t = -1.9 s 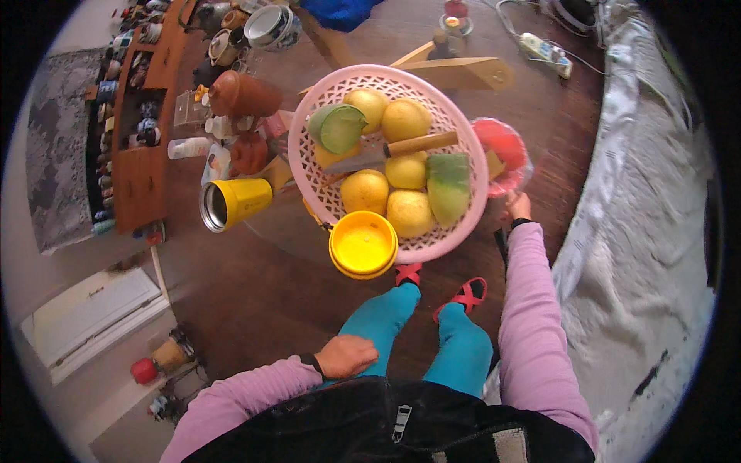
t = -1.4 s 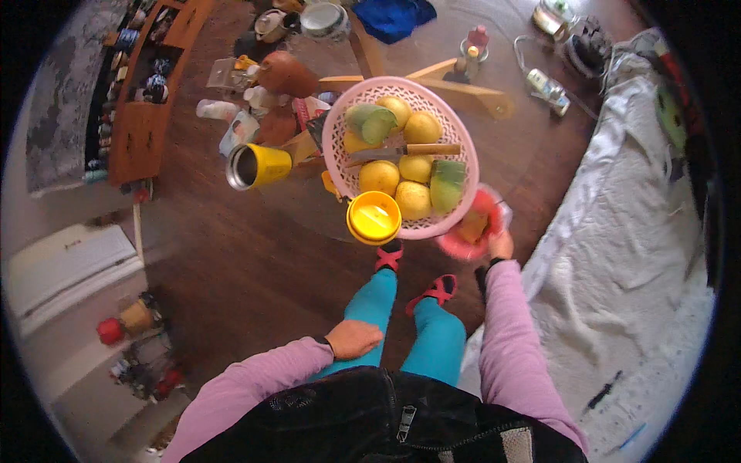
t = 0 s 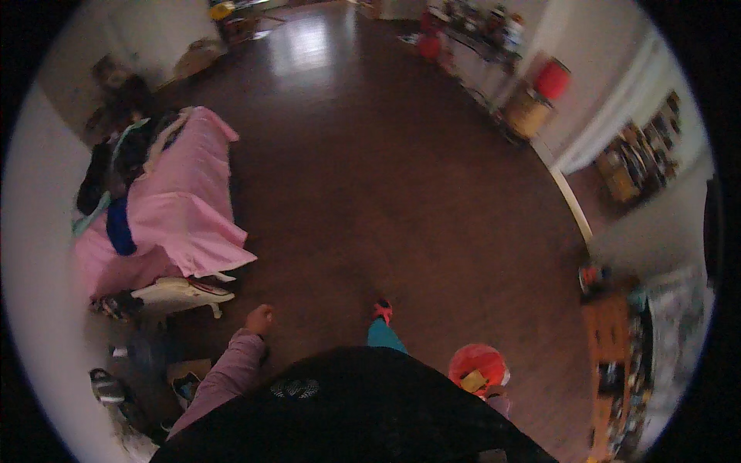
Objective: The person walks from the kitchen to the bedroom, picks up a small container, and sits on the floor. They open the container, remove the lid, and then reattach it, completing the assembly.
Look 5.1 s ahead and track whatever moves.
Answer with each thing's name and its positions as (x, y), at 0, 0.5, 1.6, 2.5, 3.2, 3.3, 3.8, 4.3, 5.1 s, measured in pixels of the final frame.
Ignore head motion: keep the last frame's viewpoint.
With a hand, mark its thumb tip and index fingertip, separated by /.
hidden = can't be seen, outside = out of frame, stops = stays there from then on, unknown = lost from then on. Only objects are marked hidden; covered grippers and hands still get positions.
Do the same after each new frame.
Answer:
red waste bin with plastic liner: (478, 372) (418, 169) (275, 63) (168, 83) (97, 133) (87, 145) (63, 199) (48, 245) (37, 297)
left hand: (271, 315)/(270, 314) (251, 289)/(248, 291) (198, 116)/(198, 117) (163, 145)/(165, 148) (106, 179)/(108, 181) (103, 186)/(105, 188) (89, 217)/(90, 220) (91, 251)/(92, 252) (54, 348)/(55, 348)
right hand: (480, 391)/(482, 390) (447, 192)/(450, 192) (302, 68)/(306, 70) (192, 84)/(193, 84) (113, 138)/(114, 140) (102, 151)/(104, 153) (74, 207)/(76, 209) (60, 250)/(62, 251) (51, 294)/(52, 294)

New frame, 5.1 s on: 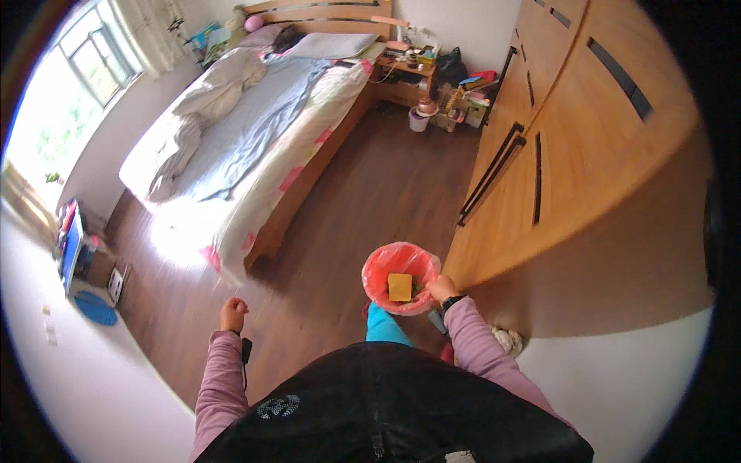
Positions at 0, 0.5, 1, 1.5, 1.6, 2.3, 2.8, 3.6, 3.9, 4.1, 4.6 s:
red waste bin with plastic liner: (402, 278) (411, 165) (408, 111) (406, 110) (404, 115) (402, 108) stops
rose-gold pot with cream rim: (426, 110) (426, 110) (426, 110) (426, 110) (426, 110) (426, 110) (427, 113) (391, 114) stops
perforated copper lid: (426, 102) (426, 102) (426, 102) (426, 102) (426, 102) (426, 102) (428, 104) (400, 110) (402, 116) stops
left hand: (242, 306)/(244, 307) (269, 228)/(267, 232) (324, 103)/(324, 105) (362, 99)/(361, 102) (366, 102)/(365, 104) (372, 97)/(372, 99) (376, 102)/(377, 103) (390, 105)/(393, 111) stops
right hand: (429, 281)/(429, 279) (434, 185)/(436, 189) (423, 137)/(427, 138) (418, 131)/(420, 134) (416, 136)/(418, 139) (421, 126)/(426, 126) (425, 110)/(434, 103) (396, 117)/(404, 109) (399, 115)/(406, 119) stops

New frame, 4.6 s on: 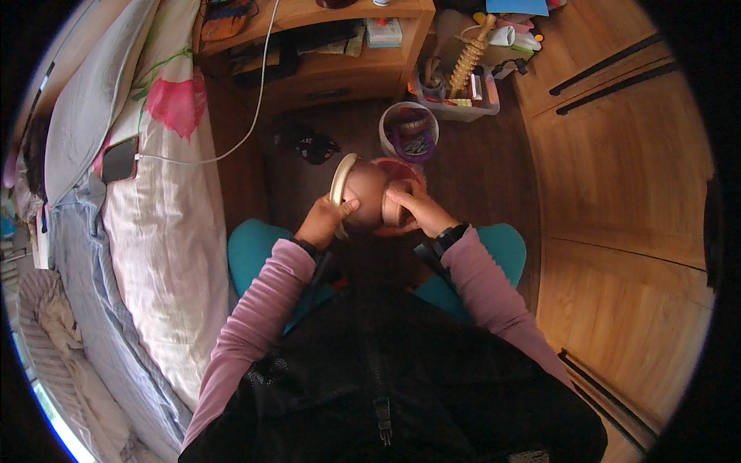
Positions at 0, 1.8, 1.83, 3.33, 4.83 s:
perforated copper lid: (396, 203) (399, 198) (399, 199) (405, 193) (439, 177)
right hand: (388, 204)/(393, 173) (394, 222)/(397, 173) (394, 223)/(396, 173) (397, 215)/(404, 169) (457, 179)/(443, 149)

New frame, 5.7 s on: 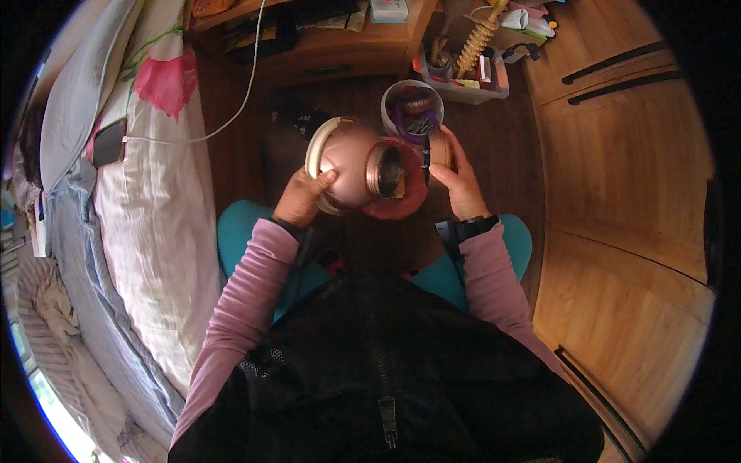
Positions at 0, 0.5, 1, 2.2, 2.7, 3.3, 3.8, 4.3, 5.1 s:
rose-gold pot with cream rim: (350, 166) (377, 172) (373, 169) (379, 185) (376, 185) (378, 175) (376, 163) (381, 165) (365, 174)
perforated copper lid: (438, 157) (445, 151) (431, 166) (429, 171) (431, 167) (442, 164) (426, 169) (422, 169) (454, 155)
left hand: (339, 172)/(341, 162) (381, 213)/(378, 208) (379, 210)/(378, 207) (339, 159)/(360, 158) (333, 160)/(356, 160) (375, 177)/(369, 162) (389, 194)/(384, 176) (385, 191)/(380, 173) (318, 158)/(342, 145)
right hand: (432, 166)/(440, 128) (427, 159)/(462, 130) (420, 164)/(445, 145) (428, 159)/(436, 149) (423, 164)/(438, 148) (429, 162)/(454, 141) (411, 175)/(438, 141) (409, 178)/(434, 142) (480, 150)/(459, 130)

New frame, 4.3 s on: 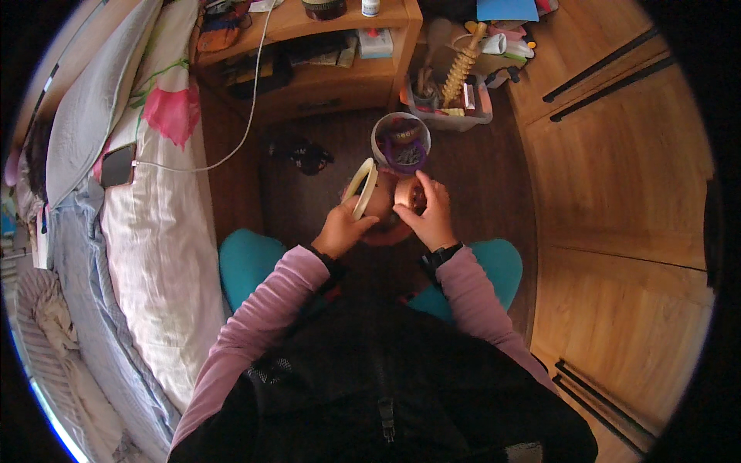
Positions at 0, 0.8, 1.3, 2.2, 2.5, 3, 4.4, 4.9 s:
rose-gold pot with cream rim: (372, 194) (356, 203) (371, 195) (371, 198) (371, 215) (375, 208) (364, 199) (362, 199)
perforated copper lid: (410, 197) (439, 181) (434, 188) (423, 198) (438, 190) (446, 190) (404, 204) (407, 212)
left hand: (376, 219)/(371, 202) (312, 188)/(335, 177) (383, 231)/(381, 222) (383, 238)/(378, 230) (355, 207)/(363, 201) (326, 192)/(353, 192) (344, 173)/(356, 170) (344, 171)/(359, 169)
right hand: (398, 206)/(420, 171) (462, 174)/(442, 157) (432, 180)/(444, 167) (418, 189)/(427, 180) (438, 180)/(445, 170) (460, 179)/(448, 172) (404, 232)/(397, 177) (409, 239)/(395, 208)

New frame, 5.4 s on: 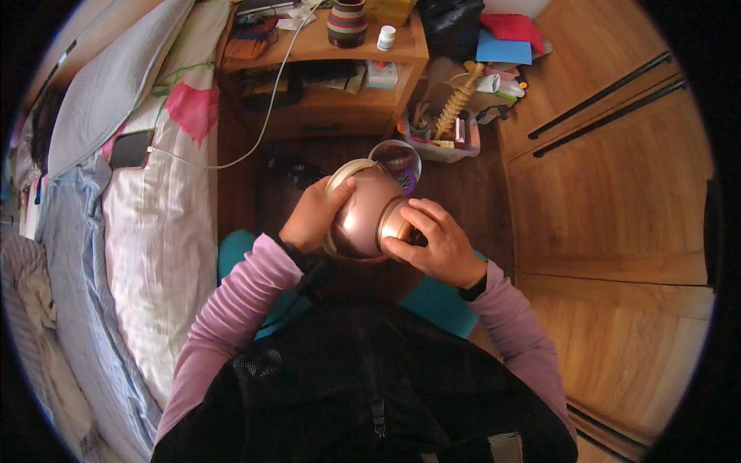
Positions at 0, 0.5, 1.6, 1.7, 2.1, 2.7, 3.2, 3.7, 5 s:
perforated copper lid: (401, 227) (404, 230) (400, 229) (399, 227) (396, 231) (403, 226) (403, 239) stops
right hand: (406, 245)/(390, 241) (405, 252)/(392, 230) (400, 253)/(395, 210) (395, 251)/(397, 201) (397, 247)/(383, 247) (388, 248)/(405, 200) (401, 255)/(389, 247) (400, 252)/(388, 250) (411, 262)/(394, 271)

